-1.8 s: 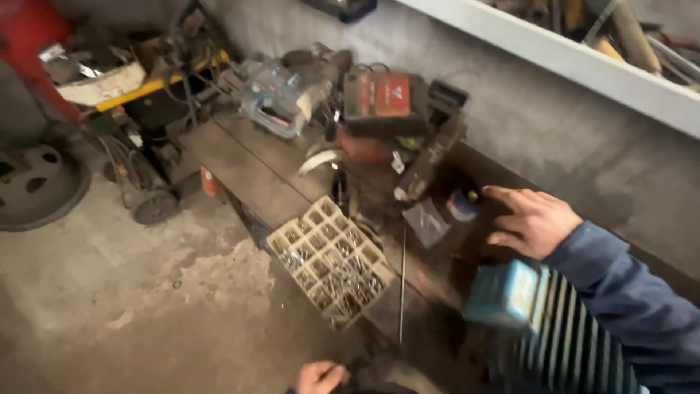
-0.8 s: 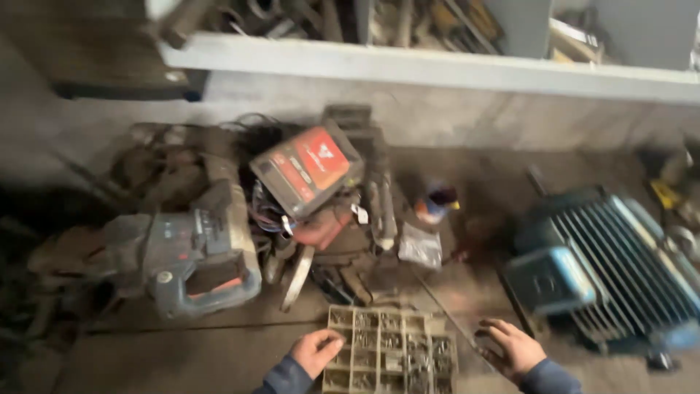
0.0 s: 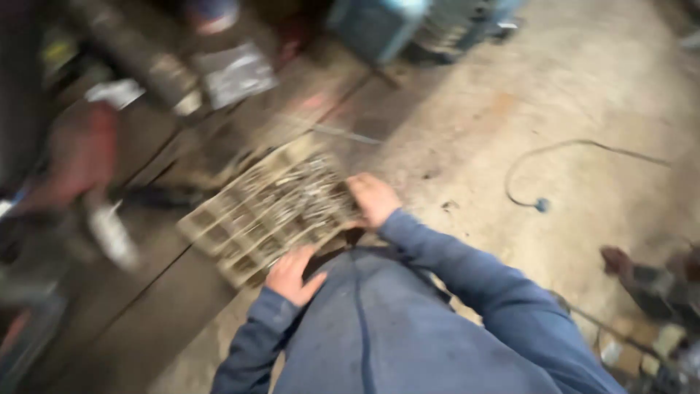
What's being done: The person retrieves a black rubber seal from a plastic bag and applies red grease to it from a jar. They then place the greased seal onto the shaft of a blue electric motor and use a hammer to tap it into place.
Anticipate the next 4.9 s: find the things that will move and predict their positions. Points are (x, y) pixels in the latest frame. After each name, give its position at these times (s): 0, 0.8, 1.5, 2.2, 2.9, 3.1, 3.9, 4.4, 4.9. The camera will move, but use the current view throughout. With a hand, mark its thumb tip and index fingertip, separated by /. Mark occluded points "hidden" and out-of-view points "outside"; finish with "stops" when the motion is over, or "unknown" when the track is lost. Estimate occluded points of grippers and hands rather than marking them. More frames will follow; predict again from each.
left hand: (328, 277)/(318, 247) (612, 101)/(612, 99) unknown
right hand: (350, 228)/(351, 181) (496, 166)/(496, 162) (567, 229)/(568, 233) outside outside outside outside outside outside

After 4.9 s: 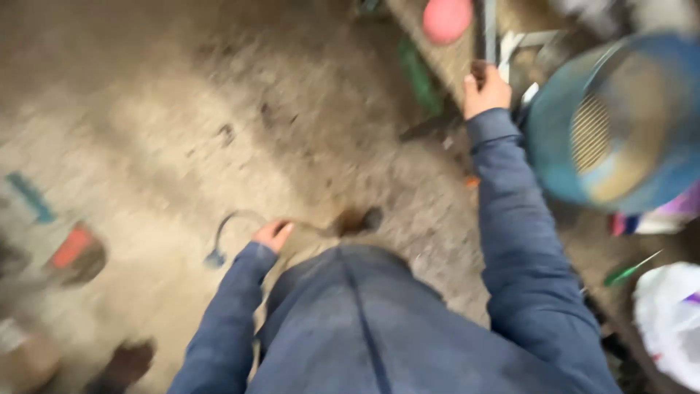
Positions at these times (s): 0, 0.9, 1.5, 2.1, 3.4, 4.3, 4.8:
steel hammer with black handle: (481, 38) (464, 33) (171, 66) (174, 63) (170, 75) (160, 76) (146, 61)
black rubber seal: hidden hidden (196, 14) (181, 30) (176, 27) (212, 48) (185, 51)
left hand: (294, 223)/(294, 218) (208, 56)/(216, 59) outside/(202, 27) (150, 6)/(189, 30) (160, 14)/(175, 16) (177, 22)/(205, 39) (167, 41)/(160, 21)
right hand: (471, 77)/(480, 64) (479, 84)/(500, 81) (202, 102)/(212, 79) (191, 92)/(203, 71) (180, 96)/(193, 74) (194, 115)/(209, 96) (200, 106)/(213, 84)

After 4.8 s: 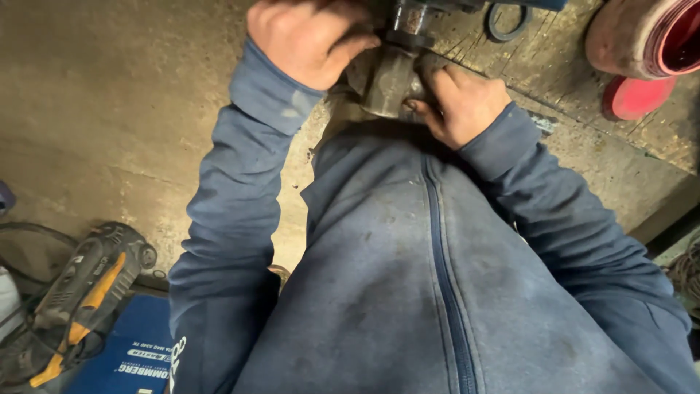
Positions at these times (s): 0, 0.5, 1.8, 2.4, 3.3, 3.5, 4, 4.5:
steel hammer with black handle: (416, 90) (413, 104) (424, 108) (430, 112) (428, 106) (434, 103) (427, 89) (433, 85)
black rubber seal: (408, 39) (400, 36) (382, 59) (380, 62) (370, 57) (368, 58) (375, 47) (377, 47)
left hand: (371, 39)/(359, 10) (360, 36)/(353, 16) (346, 26)/outside (338, 38)/outside (345, 29)/outside (326, 22)/outside (339, 32)/outside (338, 31)/outside
right hand: (413, 111)/(422, 70) (416, 120)/(428, 89) (428, 120)/(435, 84) (434, 124)/(446, 94) (430, 120)/(443, 91) (434, 115)/(450, 85) (427, 109)/(442, 77) (431, 108)/(451, 76)

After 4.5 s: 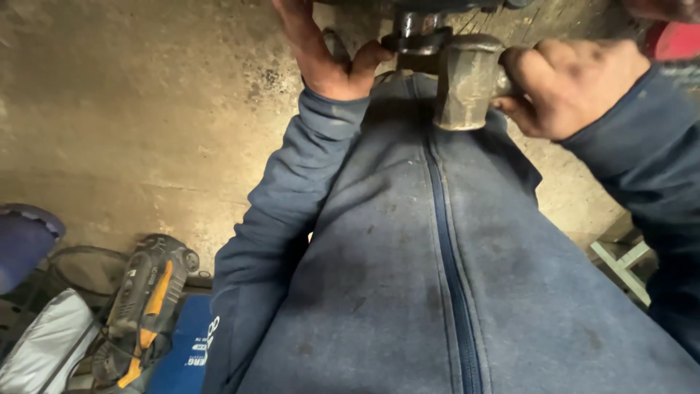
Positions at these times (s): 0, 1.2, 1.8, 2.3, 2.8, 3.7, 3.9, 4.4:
steel hammer with black handle: (498, 83) (479, 33) (537, 73) (524, 54) (552, 48) stops
black rubber seal: (417, 43) hidden (353, 29) (353, 29) (353, 29) (362, 12) outside (354, 19)
right hand: (497, 107)/(518, 69) (480, 88)/(514, 62) (508, 114)/(532, 107) (487, 92)/(511, 75) (394, 63)/(528, 36) (393, 33)/outside (395, 22)/outside (387, 22)/(526, 3)

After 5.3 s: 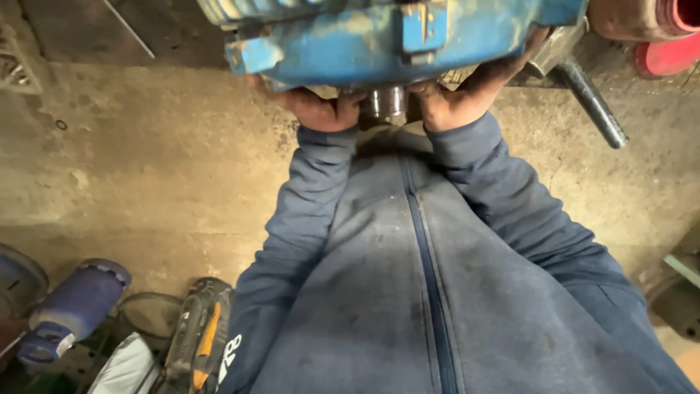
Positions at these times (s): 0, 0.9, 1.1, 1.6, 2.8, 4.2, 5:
left hand: (363, 94)/(284, 71) (359, 86)/(329, 55) (321, 74)/(261, 25) (337, 63)/(333, 35) outside (447, 57)/(355, 13) (434, 66)/(334, 46)
right hand: (409, 92)/(530, 52) (459, 63)/outside (479, 59)/(492, 4) outside/(397, 2) (522, 7)/outside (503, 45)/(526, 20) (490, 82)/(502, 45)

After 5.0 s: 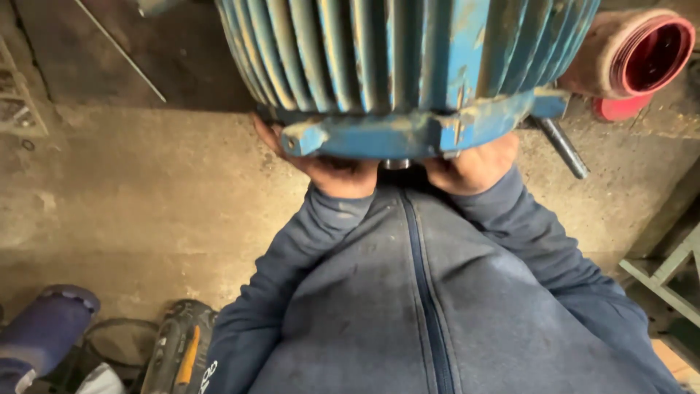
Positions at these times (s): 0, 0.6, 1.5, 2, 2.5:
left hand: (379, 126)/(281, 112) (356, 89)/(260, 67) (366, 112)/(294, 88) (355, 85)/(265, 65) (349, 99)/(274, 77)
right hand: (430, 141)/(431, 114) (426, 86)/(448, 87) (435, 90)/(438, 67) (413, 73)/(439, 55) (439, 74)/(435, 64)

